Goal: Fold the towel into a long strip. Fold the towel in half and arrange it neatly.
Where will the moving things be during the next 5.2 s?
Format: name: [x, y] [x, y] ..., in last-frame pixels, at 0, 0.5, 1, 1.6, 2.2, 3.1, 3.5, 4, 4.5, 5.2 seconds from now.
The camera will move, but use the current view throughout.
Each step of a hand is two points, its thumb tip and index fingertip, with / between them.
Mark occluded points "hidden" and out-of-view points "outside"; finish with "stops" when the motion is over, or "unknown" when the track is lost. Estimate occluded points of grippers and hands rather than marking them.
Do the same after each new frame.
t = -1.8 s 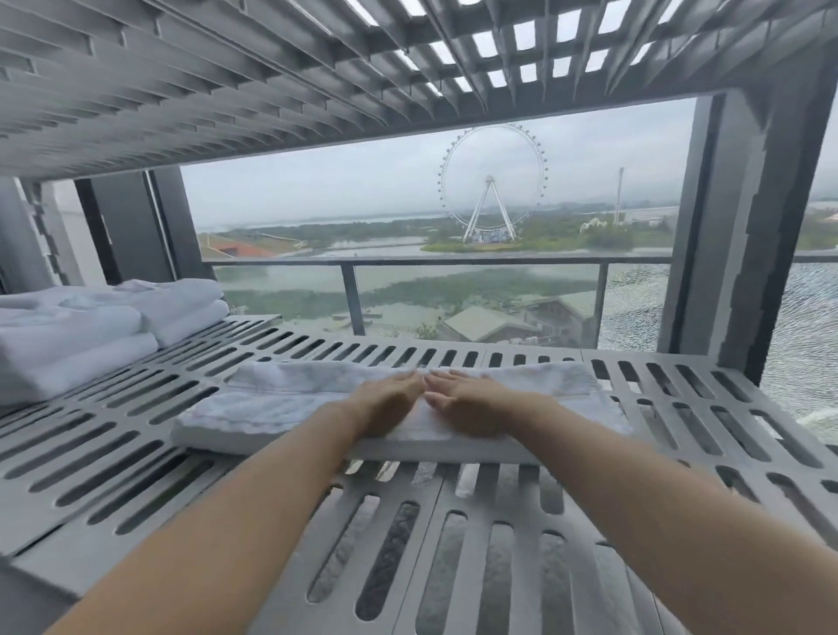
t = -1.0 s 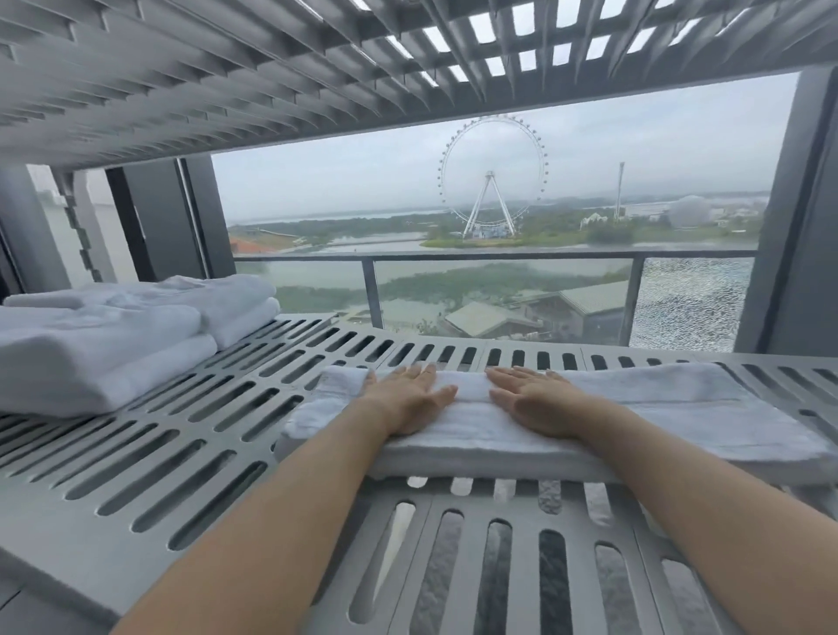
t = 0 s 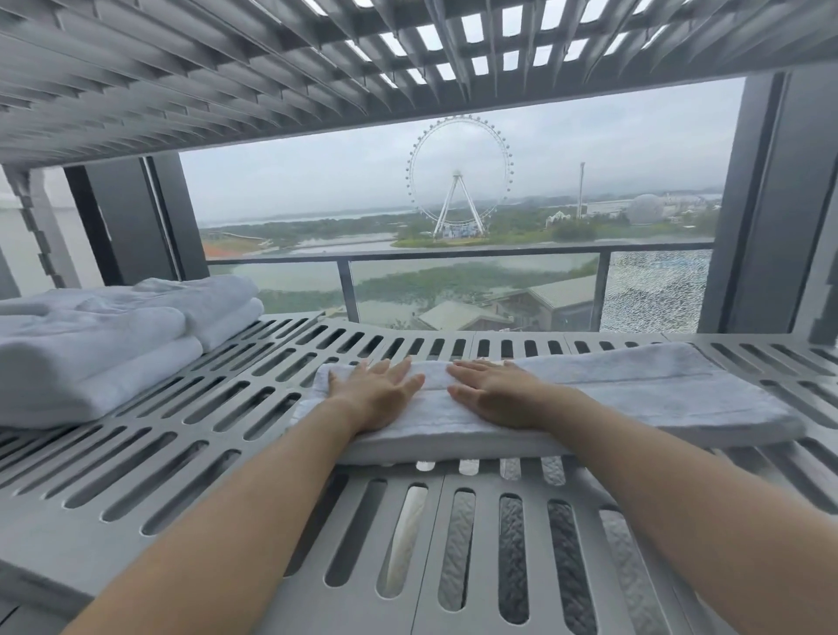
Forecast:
white towel: [524, 406] [513, 404] [507, 408] [518, 409] [529, 410] [524, 408] [509, 406] [506, 402] [425, 380] [425, 390]
left hand: [418, 375]/[408, 356] [421, 380]/[408, 353] [568, 399]/[556, 370] [603, 401]/[586, 378] [602, 402]/[589, 379] [598, 404]/[588, 380] [596, 391]/[577, 366] [525, 327]/[522, 293] [372, 327]/[385, 296] [399, 425]/[419, 360]
right hand: [446, 386]/[444, 363] [558, 381]/[550, 358] [604, 383]/[585, 363] [646, 376]/[619, 371] [670, 379]/[669, 355] [700, 382]/[727, 342] [680, 332]/[688, 295] [531, 302]/[541, 268] [492, 373]/[491, 332] [497, 374]/[479, 334]

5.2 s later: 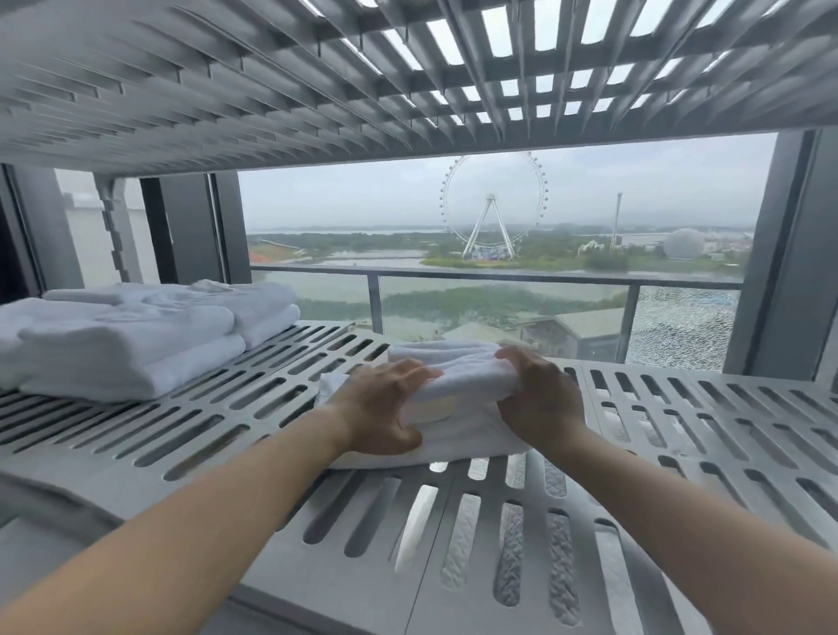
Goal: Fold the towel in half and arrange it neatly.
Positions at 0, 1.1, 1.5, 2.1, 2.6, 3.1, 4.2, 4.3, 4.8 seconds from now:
white towel: [443, 401] [609, 414] [602, 421] [603, 424] [612, 426] [608, 432] [600, 431] [604, 432] [600, 424]
left hand: [416, 429]/[439, 373] [545, 369]/[566, 352] [542, 459]/[545, 406] [515, 443]/[528, 426] [535, 427]/[581, 389] [605, 385]/[593, 375] [616, 452]/[592, 412] [612, 470]/[590, 403] [558, 445]/[596, 401]
right hand: [510, 392]/[497, 354] [684, 423]/[684, 384] [649, 421]/[670, 388] [691, 437]/[664, 391] [689, 439]/[641, 382] [638, 391]/[602, 389] [608, 391]/[582, 380] [623, 427]/[587, 391] [635, 446]/[619, 410]

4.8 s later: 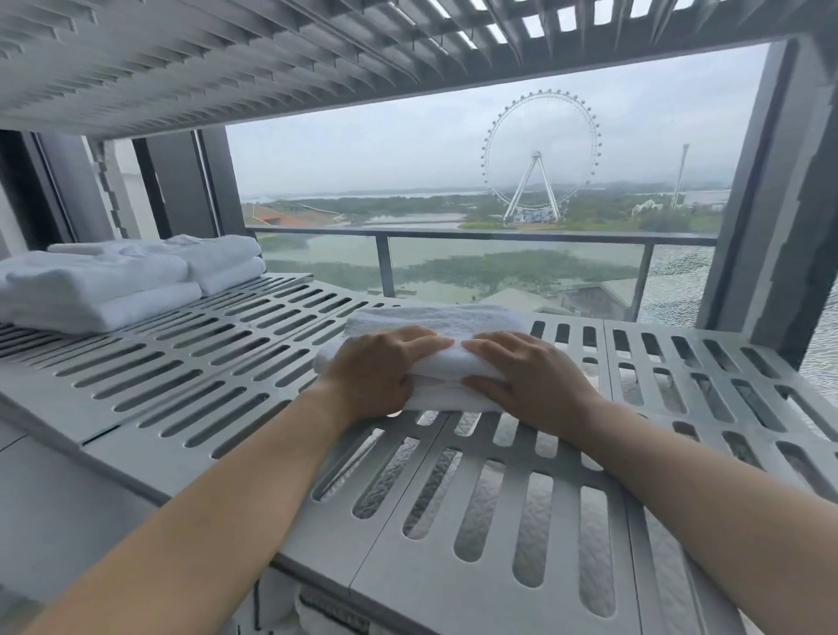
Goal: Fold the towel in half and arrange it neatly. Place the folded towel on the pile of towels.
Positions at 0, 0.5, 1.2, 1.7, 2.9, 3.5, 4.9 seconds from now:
white towel: [445, 356] [453, 358] [448, 366] [432, 350] [267, 326] outside outside
left hand: [404, 373]/[449, 336] [428, 305]/[422, 326] [448, 319]/[451, 313] [411, 395]/[439, 341] [194, 326]/[239, 294] outside outside
right hand: [467, 375]/[468, 344] [493, 298]/[484, 312] [450, 322]/[441, 314] [439, 370]/[448, 341] [318, 350]/[310, 306] outside outside

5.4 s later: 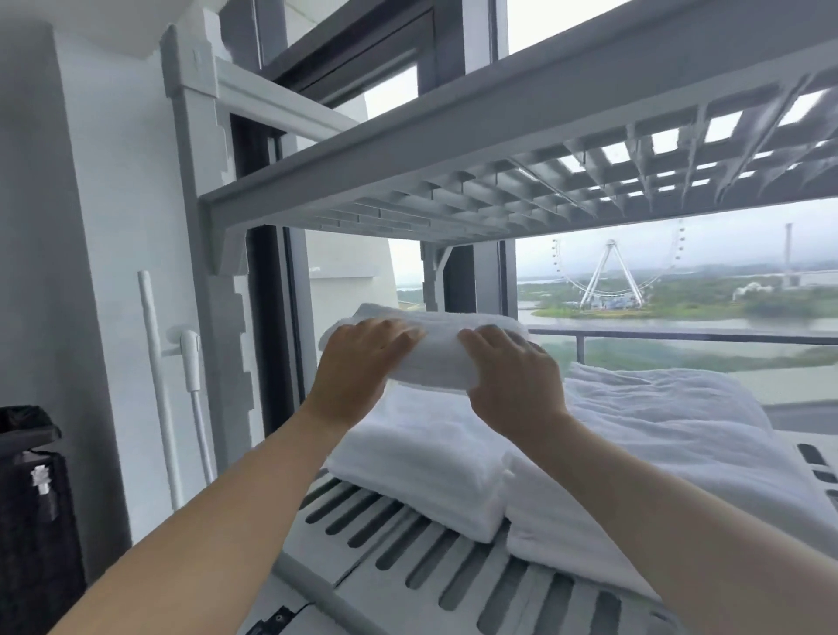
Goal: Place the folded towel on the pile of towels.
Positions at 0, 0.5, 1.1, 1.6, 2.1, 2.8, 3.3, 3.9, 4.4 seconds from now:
white towel: [435, 348] [422, 396] [410, 401] [436, 407] [431, 422] [438, 425] [422, 426] [421, 428] [421, 395]
left hand: [390, 365]/[413, 332] [373, 413]/[399, 381] [372, 414]/[399, 382] [409, 364]/[429, 363] [431, 388]/[439, 369] [448, 380]/[451, 367] [415, 393]/[433, 379] [409, 439]/[417, 392] [377, 400]/[416, 371]
right hand: [486, 382]/[468, 348] [459, 426]/[434, 383] [432, 424]/[422, 394] [480, 365]/[467, 362] [425, 386]/[428, 374] [446, 385]/[443, 375] [427, 397]/[437, 380] [422, 449]/[430, 390] [454, 413]/[435, 381]

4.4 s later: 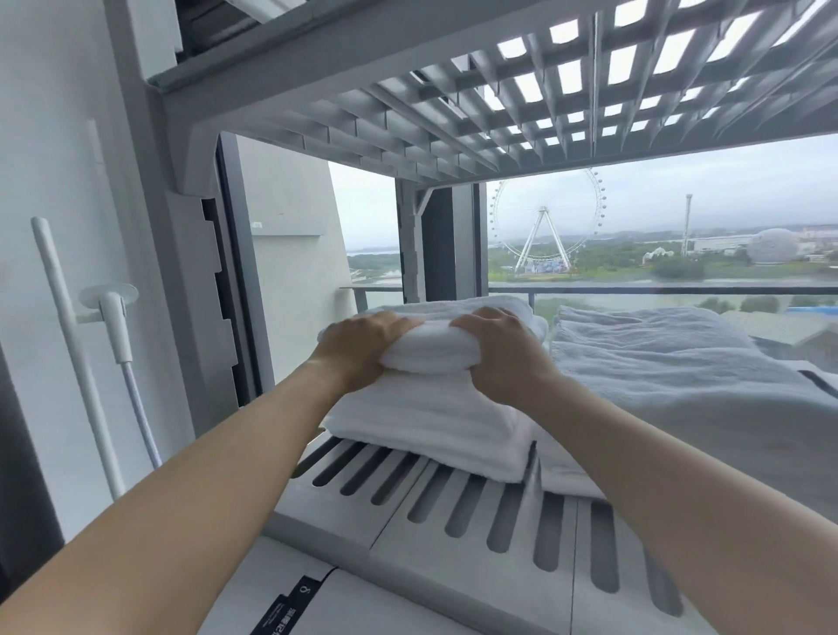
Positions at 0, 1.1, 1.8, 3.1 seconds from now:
white towel: [432, 340] [467, 292] [470, 303] [471, 303]
left hand: [380, 349]/[421, 315] [410, 295]/[433, 276] [421, 303]/[446, 287] [468, 311]/[462, 298]
right hand: [473, 356]/[448, 324] [506, 308]/[485, 278] [520, 314]/[497, 293] [478, 309]/[490, 300]

